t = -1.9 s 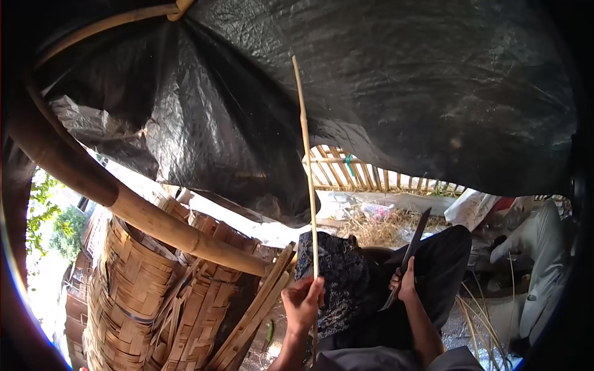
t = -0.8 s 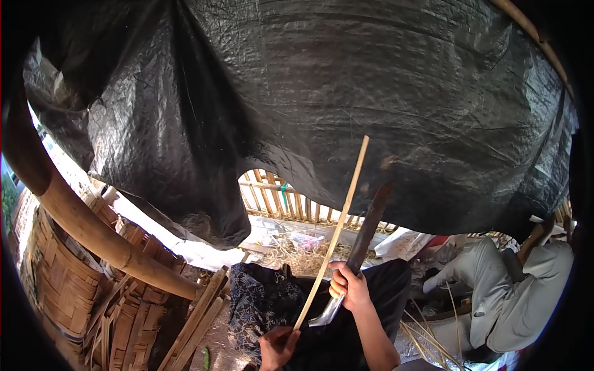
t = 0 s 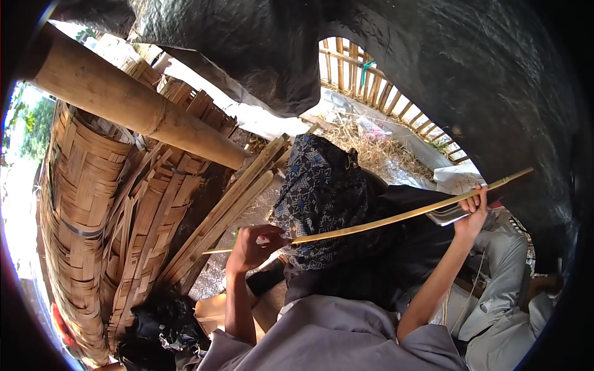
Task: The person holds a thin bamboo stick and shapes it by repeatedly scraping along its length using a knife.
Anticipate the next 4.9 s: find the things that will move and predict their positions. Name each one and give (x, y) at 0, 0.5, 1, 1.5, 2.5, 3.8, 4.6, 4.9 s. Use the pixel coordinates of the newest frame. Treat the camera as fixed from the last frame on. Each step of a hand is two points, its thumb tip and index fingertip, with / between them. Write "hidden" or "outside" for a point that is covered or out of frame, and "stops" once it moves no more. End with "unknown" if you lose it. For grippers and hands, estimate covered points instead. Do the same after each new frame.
thin bamboo stick: (371, 225) (371, 225) (360, 228) (345, 237) (325, 213) (318, 217) (309, 235) (315, 231)
long dark-bladed knife: (473, 206) (492, 213) (465, 207) (435, 202) (414, 197) (373, 195) (320, 216) (323, 214)
left hand: (284, 242)/(282, 234) (286, 228)/(285, 223) (341, 237)/(340, 230) (351, 242)/(350, 235) (305, 245)/(302, 247) (305, 247)/(313, 255) (301, 254)/(308, 257) (303, 252)/(308, 253)
right hand: (486, 189)/(479, 186) (490, 207)/(484, 204) (463, 200)/(452, 200) (423, 200)/(410, 203) (415, 208)/(391, 222) (380, 218)/(374, 234) (331, 231)/(350, 229) (334, 235)/(349, 227)

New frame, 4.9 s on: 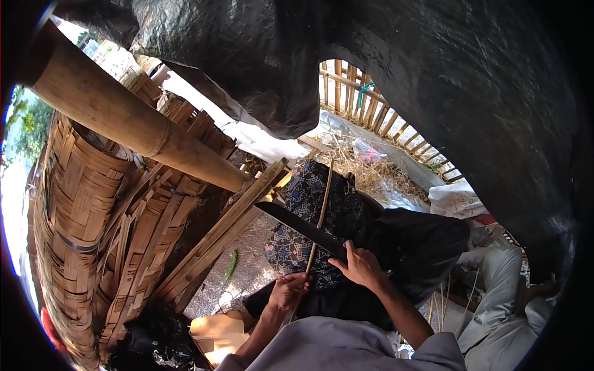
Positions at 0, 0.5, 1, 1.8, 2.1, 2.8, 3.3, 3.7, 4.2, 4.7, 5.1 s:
thin bamboo stick: (313, 255) (313, 256) (312, 257) (310, 256) (311, 253) (311, 254) (315, 242) stops
long dark-bladed knife: (322, 239) (319, 229) (326, 220) (321, 230) (324, 229) (333, 226) (322, 250) (324, 254) (323, 244) (329, 217) (333, 221)
left hand: (302, 276)/(307, 277) (309, 269)/(311, 275) (310, 266)/(311, 274) (310, 261)/(310, 269) (311, 256)/(311, 264) (312, 259)/(311, 268) (312, 260)/(311, 269) (313, 261)/(312, 266) (315, 255)/(315, 260) stops
right hand: (333, 260)/(347, 252) (335, 245)/(347, 243) (336, 230)/(352, 225) (332, 243)/(349, 237) (332, 240)/(351, 233) (342, 240)/(361, 234) (332, 260)/(352, 249) (334, 263)/(353, 251) (331, 253)/(352, 242) (336, 232)/(353, 230) (340, 232)/(357, 230)

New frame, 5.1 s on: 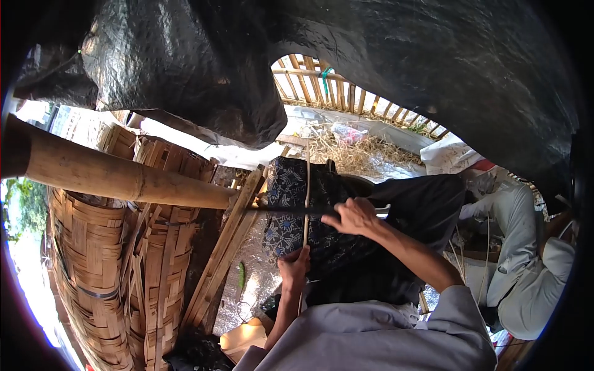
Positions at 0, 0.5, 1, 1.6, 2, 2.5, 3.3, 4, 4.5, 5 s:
thin bamboo stick: (305, 237) (303, 238) (303, 239) (303, 249) (297, 255) (299, 265) (311, 228) (294, 246) (293, 234) (294, 220)
long dark-bladed knife: (316, 211) (311, 231) (314, 228) (329, 188) (310, 221) (325, 182) (384, 203) (300, 231) (309, 243) (301, 228)
left hand: (306, 247)/(308, 251) (303, 247)/(306, 257) (303, 247)/(307, 254) (303, 262)/(302, 264) (296, 264)/(295, 269) (296, 286)/(296, 289) (307, 245)/(316, 252) (294, 264)/(303, 272) (293, 252)/(300, 261) (291, 242)/(297, 254)
right hand: (324, 221)/(343, 214) (323, 240)/(342, 230) (326, 234)/(344, 220) (337, 199)/(355, 208) (319, 230)/(338, 225) (334, 191)/(349, 204) (395, 227)/(386, 248) (320, 254)/(333, 257) (327, 252)/(344, 234) (313, 236)/(327, 219)

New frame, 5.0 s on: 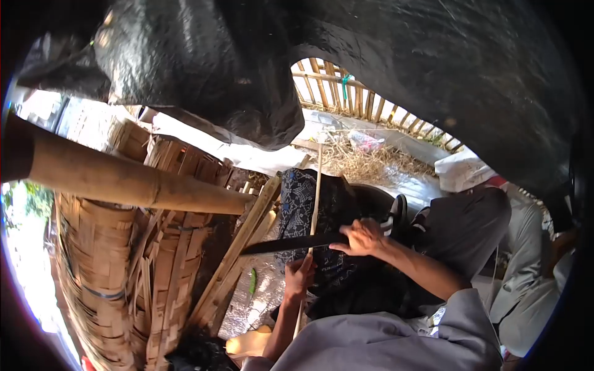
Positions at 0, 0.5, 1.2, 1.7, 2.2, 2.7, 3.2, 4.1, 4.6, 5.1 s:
thin bamboo stick: (313, 232) (319, 227) (332, 224) (330, 223) (330, 220) (339, 214) (345, 214) (335, 204) (337, 214) (343, 213)
long dark-bladed knife: (320, 240) (326, 238) (348, 210) (354, 202) (345, 227) (343, 226) (358, 190) (349, 215) (357, 183) (365, 172)
left hand: (309, 255)/(314, 267) (317, 246)/(321, 259) (329, 234)/(336, 246) (330, 245)/(330, 243) (331, 241)/(332, 246) (339, 228)/(344, 235) (346, 223)/(352, 230) (336, 227)/(338, 233) (340, 230)/(340, 232) (346, 227)/(348, 231)
right hand: (332, 249)/(346, 232) (336, 251)/(355, 238) (361, 222)/(385, 209) (363, 217)/(384, 215) (356, 237)/(377, 220) (359, 238)/(380, 222) (363, 206)/(384, 197) (364, 227)/(384, 213) (365, 196)/(386, 197) (370, 188)/(389, 196)

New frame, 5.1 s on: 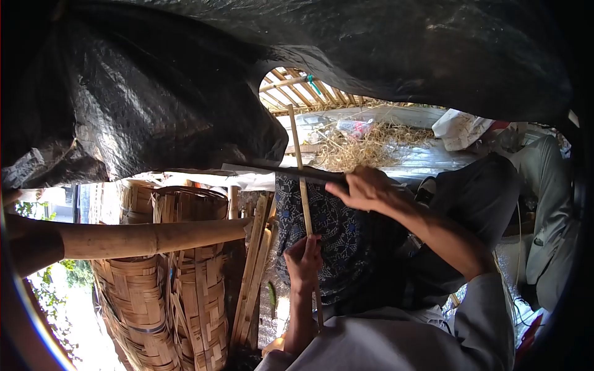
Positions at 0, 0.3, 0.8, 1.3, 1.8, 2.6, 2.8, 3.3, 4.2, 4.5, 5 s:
thin bamboo stick: (308, 223) (309, 223) (309, 224) (309, 221) (309, 223) (309, 223) (308, 223) (306, 234) (305, 214) (304, 215) (308, 208)
long dark-bladed knife: (320, 176) (311, 208) (318, 169) (319, 167) (306, 208) (313, 186) (312, 193) (309, 225) (306, 186) (311, 187) (314, 217)
left hand: (312, 235)/(320, 238) (313, 234)/(320, 236) (312, 238)/(320, 241) (313, 236)/(321, 238) (313, 237)/(321, 240) (310, 239)/(319, 240) (305, 240)/(317, 240) (305, 245)/(312, 243) (303, 223)/(312, 234) (301, 223)/(312, 235) (309, 225)/(317, 237)
right hand: (327, 192)/(357, 191) (325, 221)/(349, 203) (323, 195)/(355, 193) (326, 181)/(354, 180) (320, 219)/(351, 207) (327, 195)/(356, 187) (330, 209)/(358, 203) (325, 238)/(348, 220) (317, 199)/(346, 188) (325, 199)/(352, 185) (327, 218)/(352, 198)

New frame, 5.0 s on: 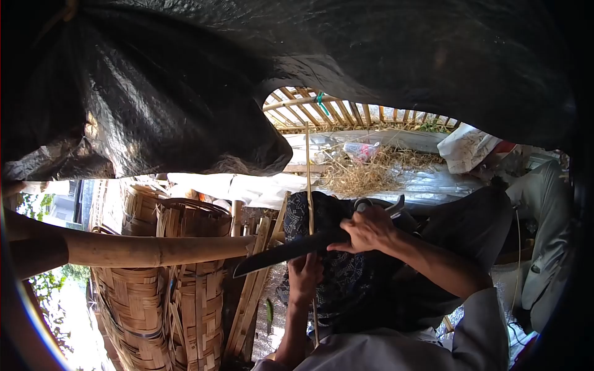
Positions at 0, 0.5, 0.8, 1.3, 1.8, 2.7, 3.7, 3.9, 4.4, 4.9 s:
thin bamboo stick: (312, 232) (314, 233) (316, 236) (317, 228) (320, 237) (324, 238) (314, 247) (314, 246) (307, 233) (309, 240)
long dark-bladed knife: (317, 241) (321, 207) (336, 172) (320, 237) (327, 209) (342, 171) (337, 176) (324, 232) (314, 239) (321, 211)
left hand: (312, 248)/(319, 261) (313, 240)/(320, 251) (314, 245)/(320, 258) (319, 244)/(326, 253) (325, 249)/(331, 251) (324, 250)/(333, 252) (313, 256)/(323, 273) (311, 254)/(317, 272) (305, 248)/(305, 267) (304, 248)/(306, 269)
right hand: (330, 243)/(356, 225) (330, 221)/(358, 212) (341, 190)/(367, 189) (335, 250)/(356, 228) (343, 223)/(362, 210) (354, 187)/(374, 191) (346, 193)/(369, 200) (340, 246)/(361, 230) (329, 251)/(351, 230) (334, 225)/(359, 218)

